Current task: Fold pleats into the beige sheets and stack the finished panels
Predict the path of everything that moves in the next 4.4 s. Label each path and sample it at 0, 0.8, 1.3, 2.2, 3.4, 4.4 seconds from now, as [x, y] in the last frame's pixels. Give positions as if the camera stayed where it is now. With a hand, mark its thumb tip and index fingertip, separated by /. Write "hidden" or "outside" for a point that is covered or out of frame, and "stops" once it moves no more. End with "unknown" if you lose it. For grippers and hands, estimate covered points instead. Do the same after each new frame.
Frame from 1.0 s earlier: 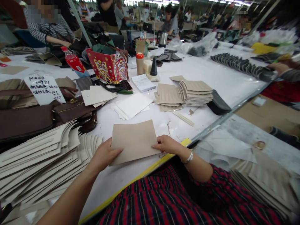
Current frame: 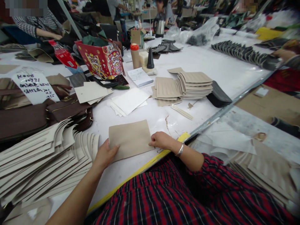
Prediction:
left hand: [119, 144]/[116, 139] [116, 148]/[115, 140] [114, 149]/[113, 140] [127, 152]/[131, 143] [150, 145]/[150, 142] [128, 149]/[133, 142]
right hand: [150, 144]/[153, 145] [150, 144]/[154, 145] [149, 144]/[154, 146] [150, 144]/[153, 145] [146, 124]/[146, 124] [151, 135]/[145, 134]

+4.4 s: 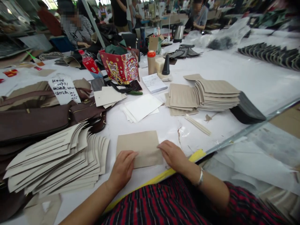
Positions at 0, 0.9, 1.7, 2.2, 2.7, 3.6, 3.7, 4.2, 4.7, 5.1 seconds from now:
left hand: [136, 160]/[141, 153] [137, 165]/[137, 163] [133, 155]/[135, 150] [135, 150]/[137, 143] [134, 145]/[135, 138] [132, 147]/[127, 136] [133, 148]/[128, 136] [134, 146]/[127, 134] [131, 172]/[129, 158] [133, 144]/[131, 135]
right hand: [161, 149]/[155, 146] [146, 163]/[142, 162] [146, 152]/[144, 149] [143, 146]/[141, 142] [143, 141]/[139, 137] [158, 141]/[152, 134] [158, 146]/[152, 139] [139, 159]/[140, 144] [138, 153]/[140, 141] [140, 146]/[141, 135]

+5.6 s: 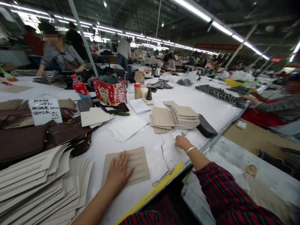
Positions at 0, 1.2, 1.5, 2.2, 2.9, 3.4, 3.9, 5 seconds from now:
beige sheet: [127, 167] [124, 168] [124, 181] [124, 176] stops
flat cream creasing stick: [174, 139] [164, 165] [150, 155] [150, 164] [129, 151] [131, 162] [135, 188] [130, 166]
left hand: [130, 167]/[127, 154] [142, 170]/[139, 159] [132, 203]/[142, 185] [130, 205]/[134, 177] [126, 200]/[121, 171] [126, 200]/[119, 170] [126, 199]/[117, 169] [126, 200]/[116, 168]
right hand: [178, 142]/[176, 141] [158, 166]/[159, 166] [144, 157]/[143, 156] [142, 166]/[142, 171] [127, 158]/[128, 161] [124, 165]/[126, 170] [124, 179]/[125, 183] [123, 170]/[126, 174]

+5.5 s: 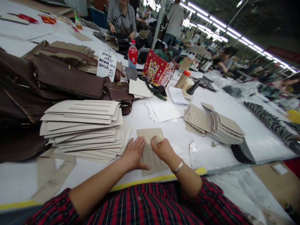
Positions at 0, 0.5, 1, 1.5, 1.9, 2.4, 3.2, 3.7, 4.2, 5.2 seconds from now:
beige sheet: [152, 151] [153, 153] [155, 154] [152, 152] [155, 153] [154, 152] [151, 154] [156, 154] [194, 120] [198, 118]
flat cream creasing stick: [158, 139] [158, 157] [159, 160] [176, 166] [149, 129] [172, 130] [150, 130] [186, 144] stops
thin white sheet: [165, 111] [165, 111] [165, 111] [165, 111] [165, 111] [165, 111] [165, 111] [165, 111] [165, 111] [161, 132]
left hand: [148, 171]/[146, 142] [147, 169]/[145, 139] [142, 158]/[145, 137] [149, 154]/[150, 141] [155, 171]/[160, 155] [154, 170]/[160, 156] [152, 168]/[160, 157] [166, 139]/[160, 138] [126, 127]/[128, 119] [160, 134]/[158, 138]
right hand: [153, 143]/[151, 146] [152, 152]/[151, 156] [150, 154]/[149, 160] [168, 163]/[164, 164] [146, 134]/[144, 135] [166, 134]/[166, 134] [159, 134]/[160, 133] [172, 155]/[178, 143] [197, 117]/[198, 112] [160, 140]/[159, 141]

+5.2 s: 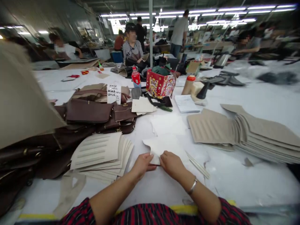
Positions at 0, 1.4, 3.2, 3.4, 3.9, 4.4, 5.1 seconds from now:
beige sheet: hidden hidden [276, 219] [255, 212] [202, 173] [187, 174] [166, 160]
thin white sheet: [163, 149] [171, 175] hidden hidden hidden hidden hidden
cream ribbed backing panel: [96, 151] [86, 153] [167, 180] [170, 183] [158, 175] [158, 175] hidden
left hand: [157, 153]/[158, 157] [117, 162]/[115, 146] [169, 159]/[161, 152] [164, 181]/[166, 158] [168, 163]/[172, 160] [169, 180]/[169, 155] [153, 168]/[152, 157]
right hand: [159, 159]/[161, 160] [171, 193]/[175, 174] outside/[296, 204] [283, 209]/[273, 195] [217, 181]/[208, 162] [202, 177]/[197, 159] [205, 188]/[202, 184]

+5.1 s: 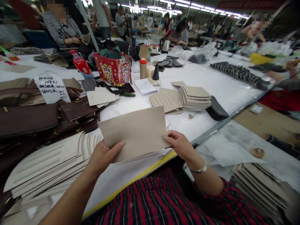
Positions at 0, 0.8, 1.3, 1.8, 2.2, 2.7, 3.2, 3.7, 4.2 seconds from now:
beige sheet: [135, 133] [134, 142] [136, 142] [136, 142] [137, 143] [137, 144] [136, 144] [136, 143] [136, 141]
left hand: [124, 144]/[123, 137] [124, 147]/[121, 146] [125, 146]/[123, 145] [125, 147]/[123, 145] [122, 154]/[120, 141] [121, 155]/[119, 142] [137, 159]/[143, 149] [158, 160]/[157, 156] [155, 154]/[156, 155]
right hand: [165, 138]/[164, 137] [155, 148]/[158, 150] [156, 148]/[158, 149] [156, 147]/[158, 148] [155, 148]/[159, 151] [155, 149]/[158, 151] [156, 148]/[158, 150] [154, 138]/[155, 139] [155, 137]/[156, 140]

